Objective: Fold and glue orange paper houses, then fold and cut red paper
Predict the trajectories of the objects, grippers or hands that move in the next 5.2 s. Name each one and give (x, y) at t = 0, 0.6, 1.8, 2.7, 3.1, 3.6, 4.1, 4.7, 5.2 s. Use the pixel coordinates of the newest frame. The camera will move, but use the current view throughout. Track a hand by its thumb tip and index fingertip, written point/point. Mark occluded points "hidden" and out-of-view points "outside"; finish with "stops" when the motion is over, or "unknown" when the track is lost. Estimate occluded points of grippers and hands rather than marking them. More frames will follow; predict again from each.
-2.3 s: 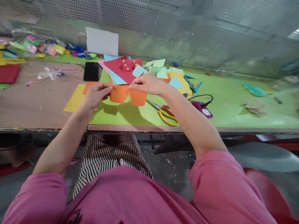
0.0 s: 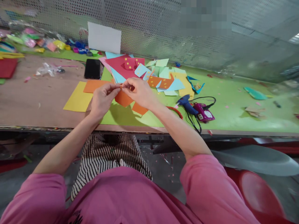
folded orange paper cutout: (129, 101) (127, 100) (123, 102) (123, 102) (124, 102) (124, 102) (123, 102) (124, 102) (126, 101)
left hand: (119, 89)/(121, 88) (119, 89)/(120, 89) (122, 122)/(123, 118) (123, 117)/(125, 113) (123, 117)/(125, 113) (125, 117)/(126, 117) (133, 139)/(131, 121) (123, 139)/(126, 121) (128, 126)/(128, 114)
right hand: (122, 89)/(122, 91) (121, 89)/(122, 90) (131, 122)/(129, 122) (131, 122)/(131, 119) (132, 122)/(130, 119) (132, 124)/(128, 121) (133, 124)/(128, 121) (134, 124)/(128, 121) (138, 120)/(131, 115)

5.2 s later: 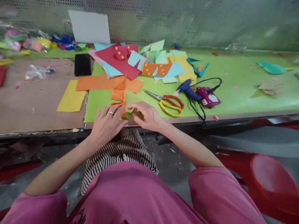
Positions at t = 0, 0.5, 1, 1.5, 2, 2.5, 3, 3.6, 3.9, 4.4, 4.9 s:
folded orange paper cutout: (120, 95) (105, 88) (120, 75) (124, 74) stops
red and yellow scissors: (167, 103) (167, 103) (167, 103) (167, 103) (167, 103) (167, 103) (167, 103) (167, 103) (167, 103) (171, 104) (173, 101)
left hand: (125, 120)/(123, 108) (99, 85)/(93, 72) (100, 65)/(103, 66) (111, 73)/(111, 67) (110, 69)/(110, 67) (94, 68)/(95, 66) (109, 97)/(109, 99) (108, 84)/(107, 88) (109, 85)/(107, 88) unknown
right hand: (134, 114)/(126, 109) (130, 101)/(132, 78) (129, 76)/(131, 61) (133, 78)/(135, 58) (133, 75)/(134, 69) (146, 73)/(145, 68) (177, 94)/(177, 97) (160, 89)/(158, 90) (160, 90)/(157, 90) (174, 94)/(174, 92) unknown

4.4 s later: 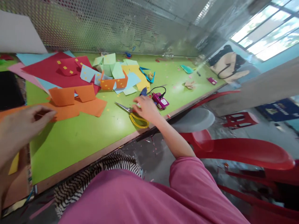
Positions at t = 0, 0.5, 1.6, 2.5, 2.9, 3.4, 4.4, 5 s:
folded orange paper cutout: (74, 95) (75, 93) (71, 104) (70, 104) (69, 105) (70, 104) (70, 104) (74, 101)
blue hot glue gun: (144, 93) hidden (81, 94) (78, 99) (79, 99) (79, 99) (80, 99) (87, 94)

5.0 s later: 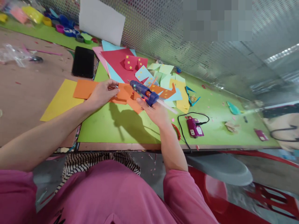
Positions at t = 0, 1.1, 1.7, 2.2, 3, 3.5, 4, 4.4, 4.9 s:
folded orange paper cutout: (126, 93) (128, 86) (128, 87) (129, 88) (130, 88) (127, 89) (125, 90) stops
blue hot glue gun: (145, 93) (144, 125) stops
tiny yellow paper square: hidden (160, 102) (160, 102) (160, 102) (157, 99) (121, 83) (119, 82) (116, 80) (116, 80)
left hand: (118, 90)/(120, 86) (115, 88)/(115, 82) (115, 88)/(115, 82) (116, 88)/(115, 83) (117, 88)/(117, 84) stops
right hand: (135, 99)/(141, 104) (156, 115)/(154, 109) (158, 103)/(155, 101) (158, 104)/(157, 105) (155, 98)/(155, 99) (124, 86)/(126, 83) (121, 82)/(126, 85) (123, 80)/(121, 82) (120, 79)/(118, 81)

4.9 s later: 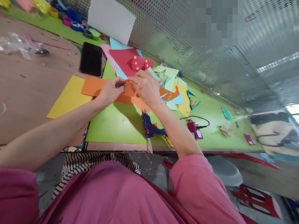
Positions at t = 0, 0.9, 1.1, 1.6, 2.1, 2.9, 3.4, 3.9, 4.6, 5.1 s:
folded orange paper cutout: (132, 90) (132, 91) (132, 91) (130, 91) (131, 90) (131, 90) (138, 92) (137, 91) stops
blue hot glue gun: (149, 126) (149, 126) (149, 126) (149, 126) (149, 126) (149, 126) (149, 126) (154, 124) (146, 96) (145, 96)
right hand: (129, 80)/(126, 81) (132, 81)/(130, 83) (131, 82)/(130, 84) (130, 82)/(129, 83) (134, 83)/(129, 81) (131, 90)/(128, 81) (152, 132)/(151, 118) (160, 133)/(156, 124) (141, 102)/(137, 105) (138, 100)/(138, 106)

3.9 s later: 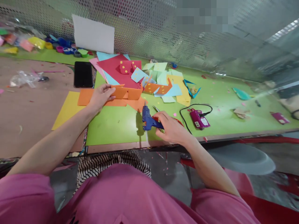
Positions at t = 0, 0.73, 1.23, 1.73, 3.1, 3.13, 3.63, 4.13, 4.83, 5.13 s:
blue hot glue gun: (149, 119) (131, 96) (131, 96) (131, 97) hidden hidden hidden (137, 99) (166, 114) (173, 107)
left hand: (116, 88)/(113, 88) (117, 91)/(115, 89) (117, 91)/(116, 89) (115, 92)/(117, 90) (115, 92)/(117, 90) stops
right hand: (157, 128)/(151, 120) (128, 101)/(129, 105) (125, 100)/(130, 106) (126, 102)/(131, 108) unknown

